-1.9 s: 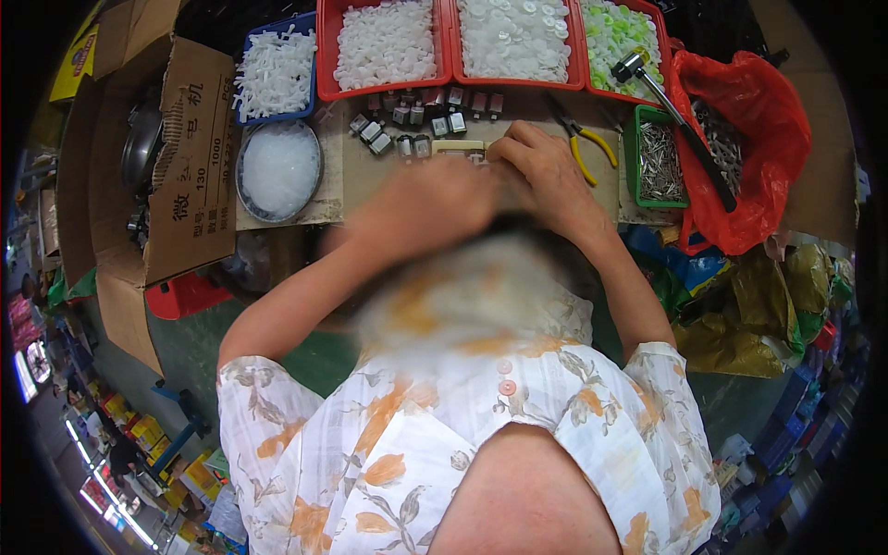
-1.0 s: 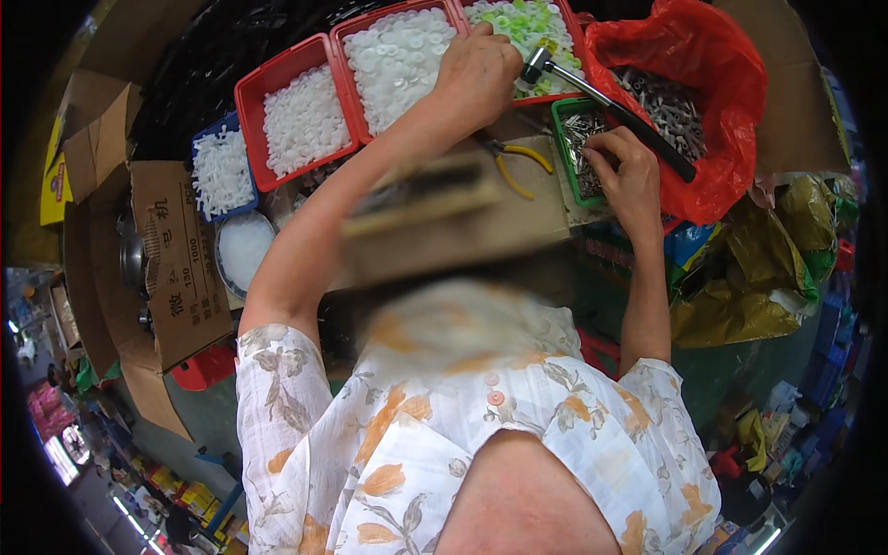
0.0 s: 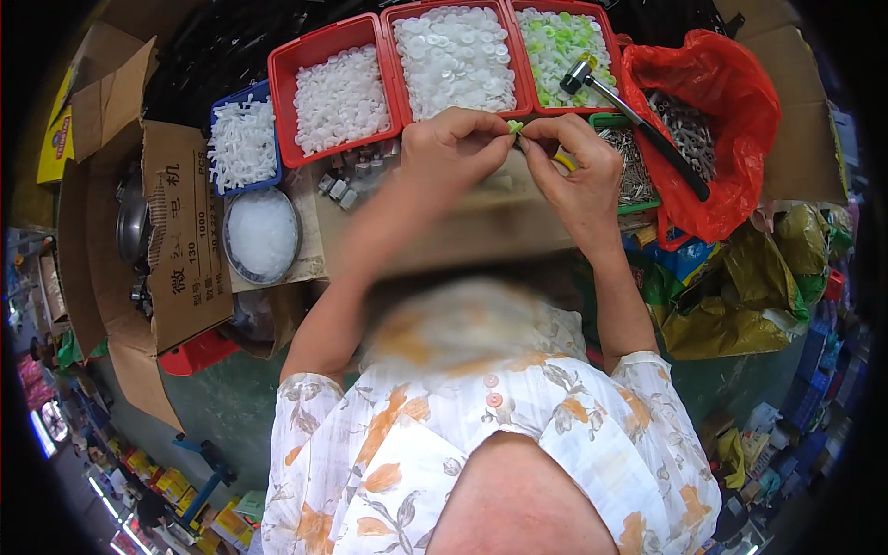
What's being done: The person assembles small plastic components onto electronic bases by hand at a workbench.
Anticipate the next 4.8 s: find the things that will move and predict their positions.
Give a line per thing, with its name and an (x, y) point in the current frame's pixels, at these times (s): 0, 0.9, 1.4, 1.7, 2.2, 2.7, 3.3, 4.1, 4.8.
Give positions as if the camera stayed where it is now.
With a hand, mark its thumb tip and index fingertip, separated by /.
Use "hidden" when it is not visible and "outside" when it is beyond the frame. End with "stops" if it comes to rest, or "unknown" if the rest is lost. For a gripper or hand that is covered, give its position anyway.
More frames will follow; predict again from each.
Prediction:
small green plastic gear: (513, 128) (490, 172) (463, 187) hidden hidden hidden hidden hidden hidden
thin metal axle pin: (518, 136) (494, 176) hidden hidden hidden hidden hidden hidden hidden
white plastic rod: hidden hidden hidden hidden hidden hidden (261, 125) (237, 150) (401, 177)
small metal sleeve: hidden hidden hidden hidden hidden hidden hidden (688, 125) (426, 185)
left hand: (503, 140)/(501, 132) (484, 192)/(475, 155) (448, 227)/(438, 194) (448, 236)/(451, 212) (437, 226)/(443, 208) (437, 226)/(439, 208) (266, 127)/(264, 113) (238, 148)/(235, 134) (421, 198)/(399, 152)
right hand: (528, 143)/(531, 131) (504, 179)/(508, 169) (477, 199)/(479, 192) (473, 204)/(471, 197) (472, 212)/(464, 203) (706, 155)/(709, 142) (699, 129)/(702, 125) (691, 125)/(692, 117) (433, 195)/(433, 183)

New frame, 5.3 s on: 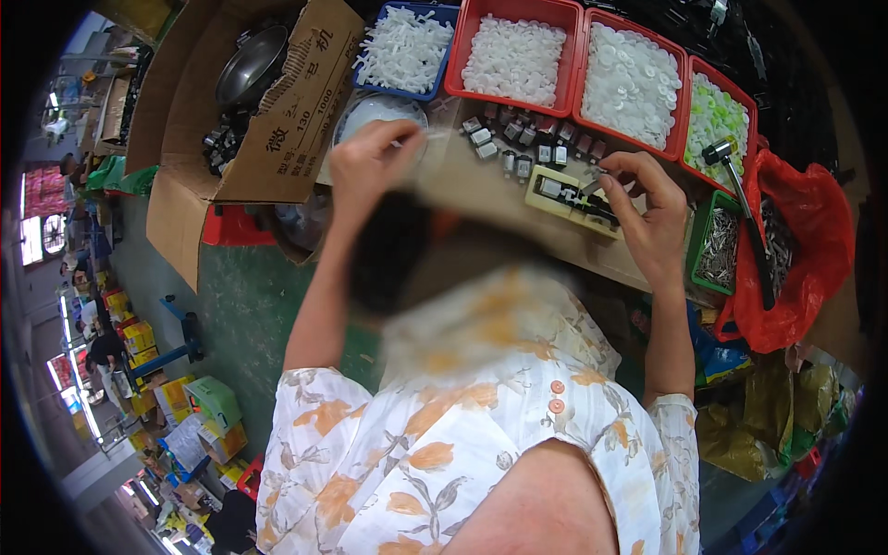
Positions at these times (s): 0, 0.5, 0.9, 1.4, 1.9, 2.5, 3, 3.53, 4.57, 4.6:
white plastic rod: (431, 135) (401, 154) (522, 167) (582, 185) (589, 200) (589, 203) hidden hidden hidden hidden
small metal sleeve: (594, 182) (605, 190) (585, 189) (616, 200) (607, 210) (606, 211) (622, 211) hidden hidden hidden
left hand: (417, 136)/(411, 130) (401, 158)/(399, 151) (498, 164)/(498, 151) (559, 182)/(560, 169) (569, 205)/(572, 184) (574, 210)/(583, 188) (585, 211)/(589, 200) (587, 211)/(592, 199) (600, 132)/(608, 130) (596, 129)/(604, 127)
right hand: (605, 179)/(608, 165) (617, 190)/(621, 179) (601, 191)/(605, 181) (629, 211)/(639, 202) (625, 214)/(620, 208) (619, 215)/(621, 217) (620, 225)/(633, 212) (733, 39)/(747, 29) (658, 155)/(668, 119) (649, 171)/(660, 134)

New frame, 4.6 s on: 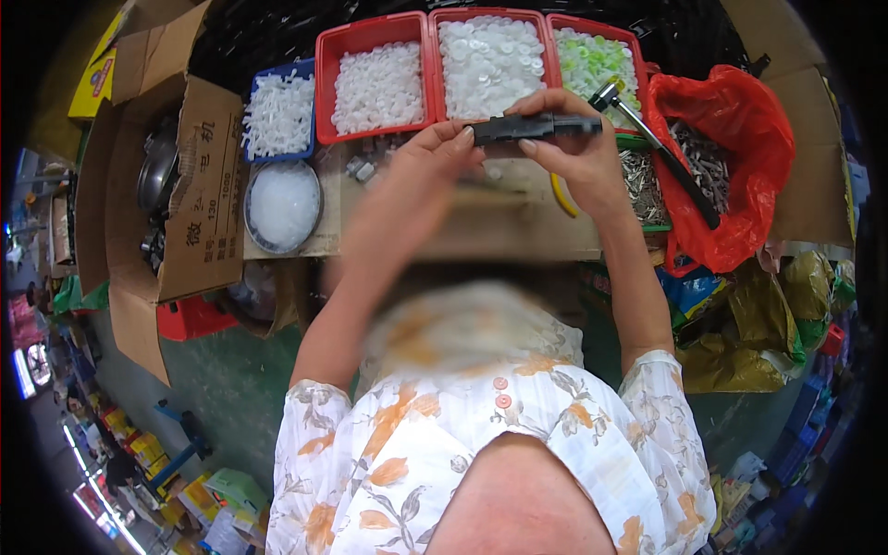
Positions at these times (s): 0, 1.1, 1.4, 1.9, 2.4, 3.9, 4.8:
small mallet with black handle: (660, 151) (660, 151) (655, 146) (634, 161) (564, 220) (530, 239) (669, 148)
black plastic housing cover: (536, 128) (456, 205) (477, 198) (489, 200) (494, 194) (474, 195) (490, 190)
left hand: (458, 128)/(470, 122) (418, 202)/(407, 175) (462, 234)/(452, 173) (490, 262)/(480, 184) (494, 256)/(472, 179) (459, 244)/(456, 208) (462, 211)/(481, 179)
right hand: (522, 147)/(521, 107) (486, 214)/(483, 187) (627, 122)/(637, 110) (626, 161)/(633, 149) (563, 231)/(557, 197) (526, 223)/(522, 194) (657, 131)/(663, 119)

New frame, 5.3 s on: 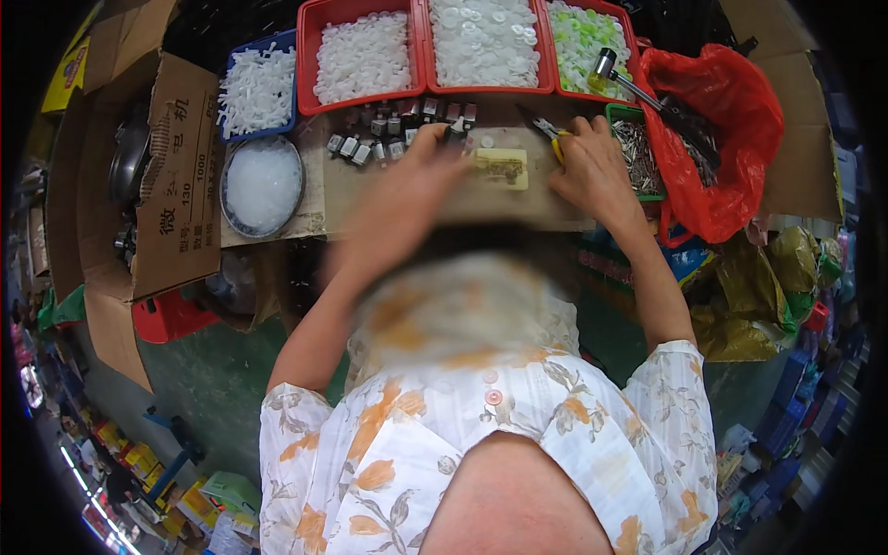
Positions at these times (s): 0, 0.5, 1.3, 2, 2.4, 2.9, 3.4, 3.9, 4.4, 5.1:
yellow-handled pliers: (556, 137) (524, 171) (508, 174) (537, 151) stops
black plastic housing cover: (452, 140) (475, 160) (363, 256) hidden hidden hidden hidden hidden hidden hidden
black plastic housing base with motor: (452, 146) (475, 164) (363, 260) hidden hidden hidden hidden hidden hidden hidden
black plastic housing base: hidden hidden hidden hidden hidden (505, 38) (460, 169) (455, 171) (457, 166) (475, 167)
small silver motor: hidden hidden hidden hidden (355, 144) (354, 143) (381, 161) (386, 173) (423, 166) (440, 166)
left hand: (455, 165)/(450, 145) (472, 174)/(472, 169) (366, 269)/(361, 262) (367, 173)/(362, 151) (370, 177)/(367, 159) (373, 181)/(364, 162) (374, 174)/(374, 153) (366, 180)/(368, 159) (418, 187)/(416, 156) (429, 184)/(431, 171)
right hand: (566, 164)/(570, 151) (542, 194)/(532, 177) (526, 197)/(518, 177) (541, 65)/(544, 52) outside (536, 35)/(523, 21) (490, 185)/(487, 172) (470, 183)/(478, 173) (477, 187)/(468, 177) (626, 161)/(624, 148)

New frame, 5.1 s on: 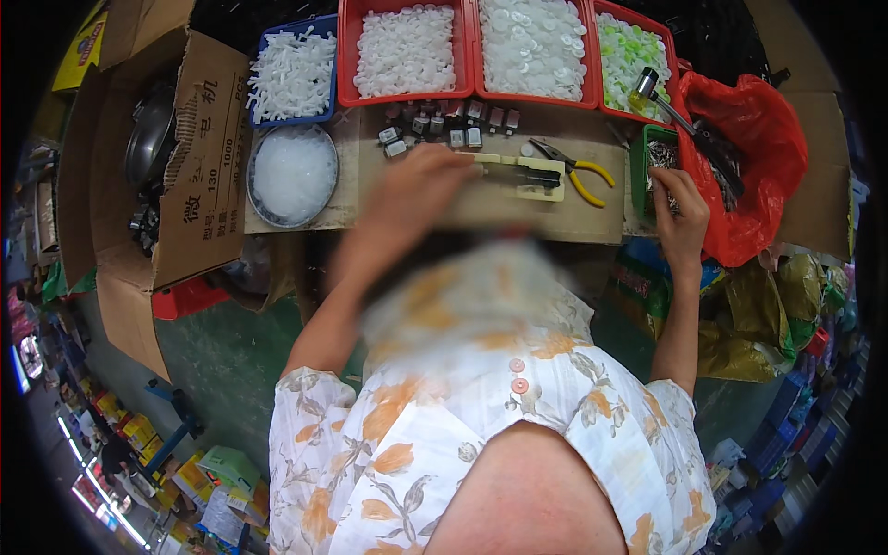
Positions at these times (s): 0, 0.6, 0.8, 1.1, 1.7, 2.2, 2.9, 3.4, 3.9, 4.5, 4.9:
small white plastic gear: hidden hidden hidden hidden hidden (418, 50) (522, 133) (512, 151) (503, 169) hidden hidden
thin metal axle pin: hidden hidden hidden hidden hidden (613, 131) (529, 130) (517, 155) (506, 173) hidden hidden
left hand: (466, 186)/(470, 174) (452, 190)/(460, 167) (449, 194)/(459, 174) (457, 166)/(460, 150) (425, 74)/(418, 67) (418, 54)/(406, 55) (509, 135)/(515, 125) (501, 157)/(502, 136) (484, 186)/(484, 152) (479, 204)/(488, 184) (488, 188)/(490, 171)
right hand: (657, 183)/(657, 169) (660, 183)/(660, 169) (662, 181)/(662, 169) (662, 177)/(666, 171) (672, 181)/(673, 175) (621, 141)/(623, 131) (534, 134)/(535, 120) (526, 162)/(531, 151) (515, 176)/(519, 165) (503, 175)/(506, 165) (651, 168)/(655, 161)

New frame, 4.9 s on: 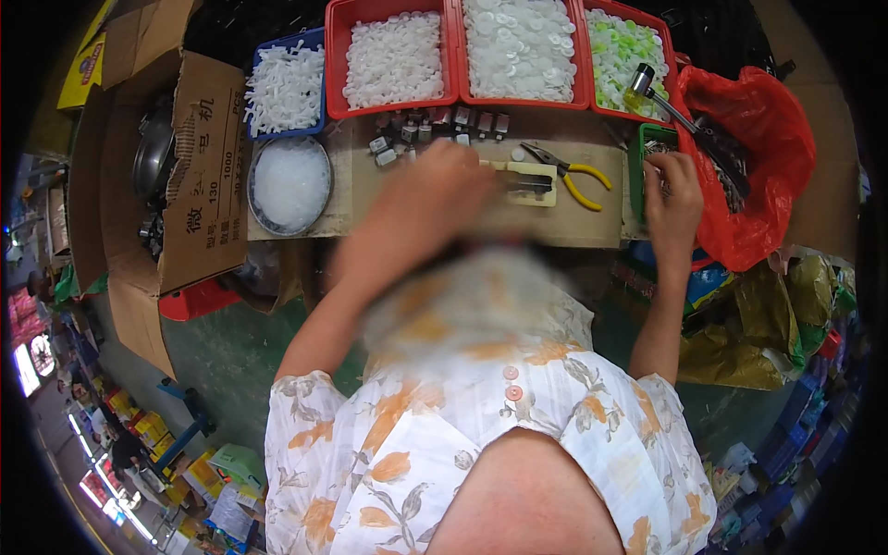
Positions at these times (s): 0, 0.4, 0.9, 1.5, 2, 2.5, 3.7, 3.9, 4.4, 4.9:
wide white plastic gear: hidden hidden (543, 57) (572, 139) (558, 147) (556, 163) hidden hidden hidden hidden
thin metal axle pin: hidden hidden hidden (605, 165) (570, 159) (562, 165) hidden hidden hidden hidden
left hand: (479, 192)/(480, 175) (532, 67)/(541, 56) (535, 63)/(541, 54) (565, 144)/(567, 131) (546, 153)/(551, 139) (539, 171)/(539, 159) (473, 214)/(489, 195) (479, 210)/(486, 194) (479, 211)/(487, 197) (599, 101)/(595, 91)
right hand: (649, 168)/(653, 160) (663, 177)/(666, 174) (654, 166)/(658, 161) (608, 168)/(614, 159) (580, 169)/(587, 161) (567, 163)/(569, 161) (502, 185)/(504, 175) (500, 185)/(501, 174) (533, 184)/(533, 162) (655, 175)/(661, 167)

